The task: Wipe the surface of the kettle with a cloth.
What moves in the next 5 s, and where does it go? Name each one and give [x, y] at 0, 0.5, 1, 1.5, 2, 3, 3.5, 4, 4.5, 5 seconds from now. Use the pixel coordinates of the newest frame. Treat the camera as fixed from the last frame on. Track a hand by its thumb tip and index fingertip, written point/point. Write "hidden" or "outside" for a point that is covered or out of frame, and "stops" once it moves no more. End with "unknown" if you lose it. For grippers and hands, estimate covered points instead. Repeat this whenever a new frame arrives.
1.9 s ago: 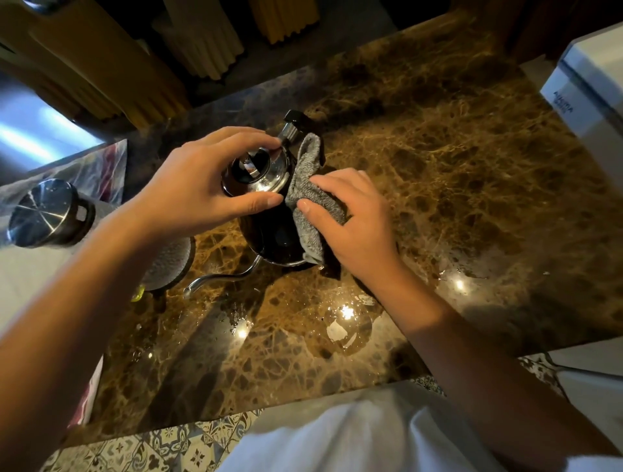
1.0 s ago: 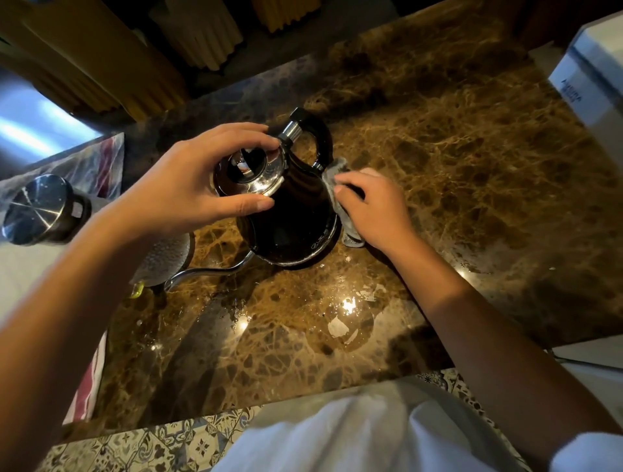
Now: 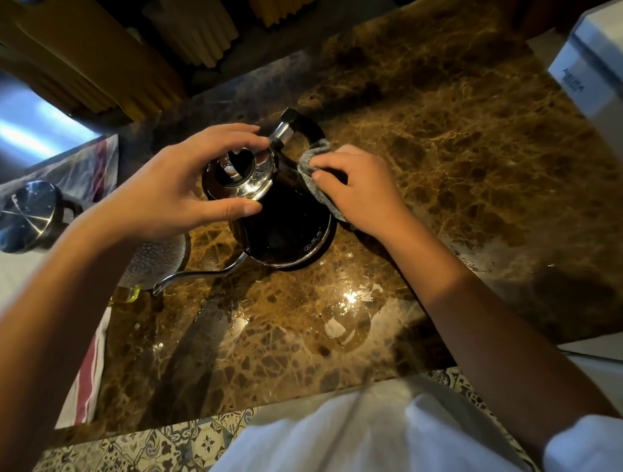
grey cloth: [316, 178] [304, 199] [338, 239] [324, 252] [314, 264] [341, 213] [334, 255] [293, 301] [313, 286] [306, 289]
left hand: [252, 206]/[266, 141] [254, 205]/[264, 140] [254, 205]/[264, 137] [265, 203]/[255, 141] [280, 196]/[246, 137] [251, 215]/[254, 156] [265, 198]/[254, 145] [279, 181]/[252, 133] stops
right hand: [315, 169]/[309, 157] [303, 177]/[306, 160] [333, 223]/[340, 222] [314, 254]/[330, 252] [307, 264]/[315, 261] [323, 191]/[316, 177] [325, 255]/[321, 243] [283, 280]/[281, 274] [300, 265]/[298, 254] [291, 269]/[288, 252]

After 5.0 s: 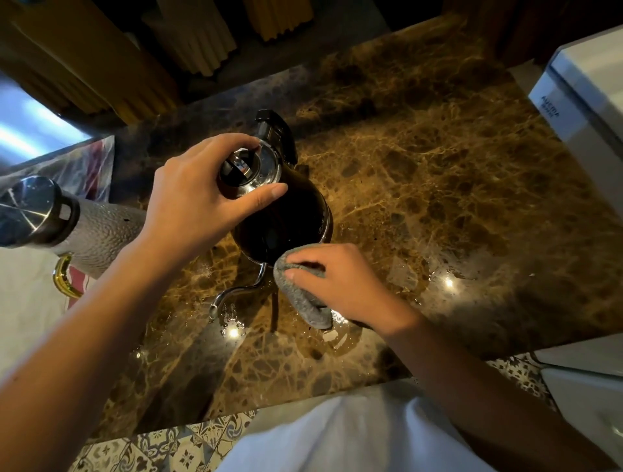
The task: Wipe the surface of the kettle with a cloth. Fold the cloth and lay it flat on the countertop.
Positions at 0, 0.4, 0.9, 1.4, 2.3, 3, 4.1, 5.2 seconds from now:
black gooseneck kettle: [274, 205] [273, 206] [273, 207] [271, 209] [289, 186] [264, 209] [261, 205] [261, 205]
grey cloth: [302, 292] [318, 292] [350, 263] [307, 136] [388, 167] [304, 286] [335, 387] [427, 216]
left hand: [280, 183]/[254, 138] [281, 182]/[254, 138] [280, 183]/[255, 137] [253, 191]/[202, 138] [262, 180]/[246, 133] [226, 194]/[226, 141] [278, 332]/[275, 326] [447, 243]/[441, 202]
right hand: [287, 271]/[284, 256] [307, 263]/[306, 261] [342, 229]/[349, 238] [292, 106]/[282, 107] [350, 158]/[348, 135] [256, 271]/[266, 245] [332, 338]/[333, 327] [432, 218]/[453, 216]

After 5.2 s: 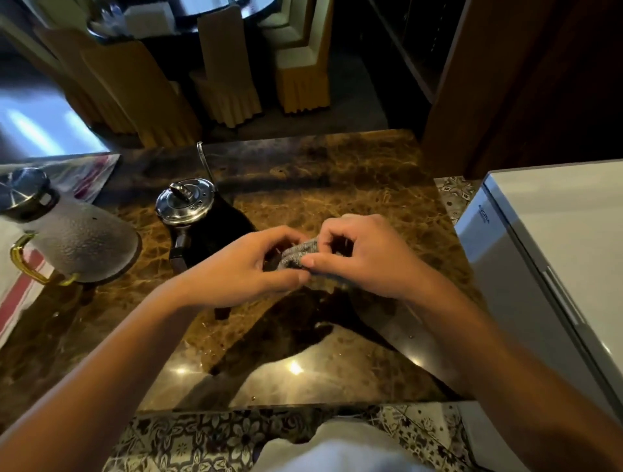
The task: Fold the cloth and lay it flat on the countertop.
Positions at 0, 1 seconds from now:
grey cloth: [302, 255] [364, 271]
left hand: [308, 276]/[315, 248] [335, 213]/[331, 218]
right hand: [306, 257]/[323, 260] [404, 216]/[410, 217]

